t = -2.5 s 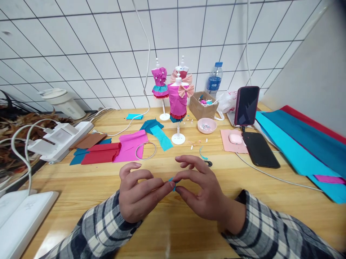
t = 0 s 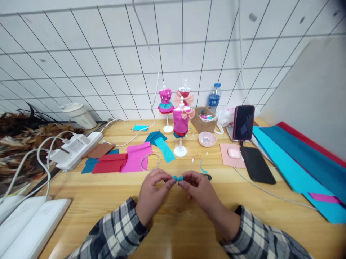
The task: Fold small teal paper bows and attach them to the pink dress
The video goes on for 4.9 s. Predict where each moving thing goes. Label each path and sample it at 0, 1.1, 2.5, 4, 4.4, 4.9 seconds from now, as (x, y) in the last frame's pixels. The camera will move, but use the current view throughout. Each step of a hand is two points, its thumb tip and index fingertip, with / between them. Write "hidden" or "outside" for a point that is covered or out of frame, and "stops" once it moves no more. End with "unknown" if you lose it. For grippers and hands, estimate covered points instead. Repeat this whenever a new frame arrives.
small teal paper bow: (178, 178) (196, 100) (194, 109) (179, 123) (183, 119) (184, 120)
black thread snips: (204, 176) (204, 176) (204, 176) (204, 176) (194, 173) (194, 172)
left hand: (175, 180)/(174, 183) (182, 145)/(185, 155) (183, 146)/(185, 158) (180, 141)/(184, 146) (180, 136)/(184, 138) (164, 150)/(165, 146)
right hand: (178, 184)/(180, 182) (190, 123)/(190, 124) (188, 124)/(191, 124) (201, 123)/(199, 122) (197, 168)/(194, 168) (194, 169)/(195, 171)

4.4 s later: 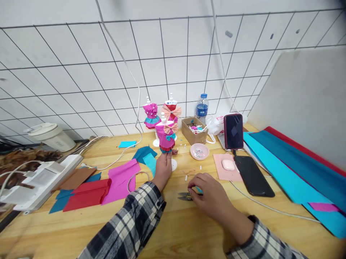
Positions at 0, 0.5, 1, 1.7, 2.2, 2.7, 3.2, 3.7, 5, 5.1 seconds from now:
black thread snips: (189, 196) (189, 194) (190, 193) (194, 205) (194, 198) (194, 191) (185, 207) (181, 206) stops
light teal paper strip: (151, 163) (155, 175) (153, 178) (171, 210) (186, 214) (162, 214) (164, 214) (166, 218) stops
left hand: (171, 152)/(175, 153) (153, 171)/(155, 165) (163, 187)/(165, 177) (164, 204)/(173, 202) (176, 216)/(172, 181) (164, 199)/(166, 194) (169, 202)/(171, 189) (173, 207)/(177, 197) (172, 209)/(177, 197) (173, 210)/(178, 200)
right hand: (191, 189)/(189, 189) (189, 190)/(190, 191) (190, 194)/(189, 192) (183, 190)/(181, 203) (181, 200)/(186, 197) (185, 199)/(189, 193) (181, 195)/(184, 216) (180, 201)/(184, 215) stops

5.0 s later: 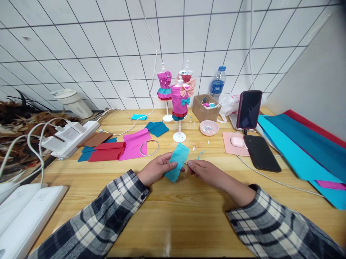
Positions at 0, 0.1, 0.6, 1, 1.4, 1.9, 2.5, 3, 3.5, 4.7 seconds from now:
left hand: (179, 164)/(184, 159) (180, 166)/(185, 161) (182, 167)/(188, 163) (181, 167)/(188, 164) (181, 165)/(186, 161) (181, 167)/(187, 160) (181, 168)/(189, 161) (182, 171)/(190, 164) (182, 165)/(189, 167) (183, 168)/(191, 165)
right hand: (188, 161)/(192, 174) (188, 161)/(191, 174) (184, 162)/(183, 174) (185, 163)/(185, 175) (185, 161)/(185, 174) (186, 162)/(185, 174) (185, 162)/(184, 174) (182, 164)/(182, 176) stops

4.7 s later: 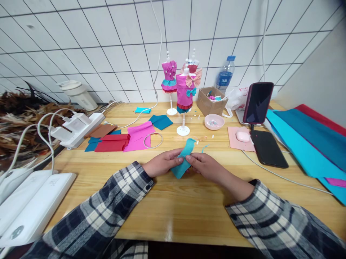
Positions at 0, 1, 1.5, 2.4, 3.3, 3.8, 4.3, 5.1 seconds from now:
black thread snips: (184, 158) (184, 158) (183, 159) (201, 153) (200, 148) hidden hidden hidden
light teal paper strip: (183, 159) (183, 161) (183, 162) (164, 157) (177, 159) (186, 154) stops
short teal paper offcut: hidden hidden hidden (183, 152) (196, 150) (196, 147) stops
thin tape roll: (153, 141) (153, 141) (153, 141) (153, 141) (153, 141) (153, 141) (153, 139) (180, 149)
left hand: (186, 160)/(194, 157) (187, 162)/(194, 160) (188, 163)/(195, 159) (173, 147)/(173, 142) (175, 155)/(173, 150) (175, 156)/(176, 156) (151, 146)/(152, 146) (181, 161)/(186, 162)
right hand: (185, 157)/(186, 170) (184, 157)/(187, 168) (184, 158)/(187, 170) (198, 153)/(197, 158) (202, 152)/(198, 144) (190, 163)/(187, 163) (194, 157)/(189, 157) (191, 154)/(188, 144)

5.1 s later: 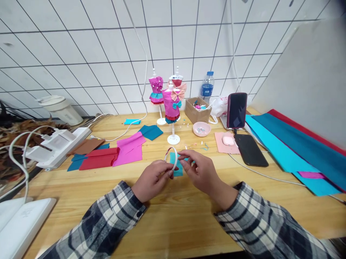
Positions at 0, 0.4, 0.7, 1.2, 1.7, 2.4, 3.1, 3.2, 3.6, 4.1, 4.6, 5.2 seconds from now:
thin tape roll: (171, 160) (169, 161) (168, 162) (166, 161) (166, 160) (145, 146) (152, 151) stops
short white tape strip: hidden hidden hidden hidden hidden (180, 160) (177, 165) (182, 157) (177, 168) (174, 162) (175, 161) (173, 166)
left hand: (172, 171)/(178, 172) (173, 173)/(179, 173) (173, 173)/(179, 172) (172, 171)/(177, 169) (170, 169)/(174, 168) (149, 151)/(151, 151) (175, 174)/(173, 180) (176, 176)/(176, 182) (174, 170)/(174, 172) (173, 166)/(174, 171) (173, 169)/(180, 169) (175, 170)/(178, 172)
right hand: (182, 163)/(178, 153) (177, 165)/(176, 160) (176, 166)/(177, 162) (179, 163)/(181, 153) (184, 159)/(184, 161) (188, 158)/(188, 161) (184, 161)/(185, 163) (188, 156)/(189, 158) (181, 164)/(183, 166) (186, 158)/(185, 152) (180, 166)/(177, 166) (178, 170)/(174, 169)

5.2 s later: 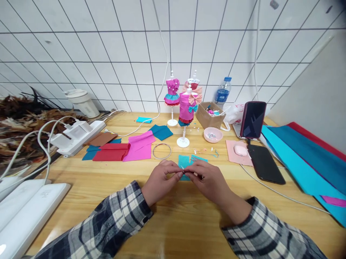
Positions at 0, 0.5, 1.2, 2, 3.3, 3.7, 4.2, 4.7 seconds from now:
short white tape strip: (183, 169) (185, 170) (179, 168) (179, 170) (200, 151) (216, 105) hidden hidden
left hand: (184, 173)/(187, 175) (184, 173)/(185, 175) (177, 168)/(177, 172) (178, 170)/(180, 171) (178, 170)/(175, 175) (179, 168)/(177, 172) (176, 166)/(175, 170) (178, 170)/(176, 174)
right hand: (187, 173)/(183, 171) (186, 170)/(185, 173) (182, 168)/(179, 169) (181, 172)/(181, 170) (203, 152)/(206, 153) (220, 108)/(218, 106) (202, 135)/(197, 131) (186, 167)/(184, 167)

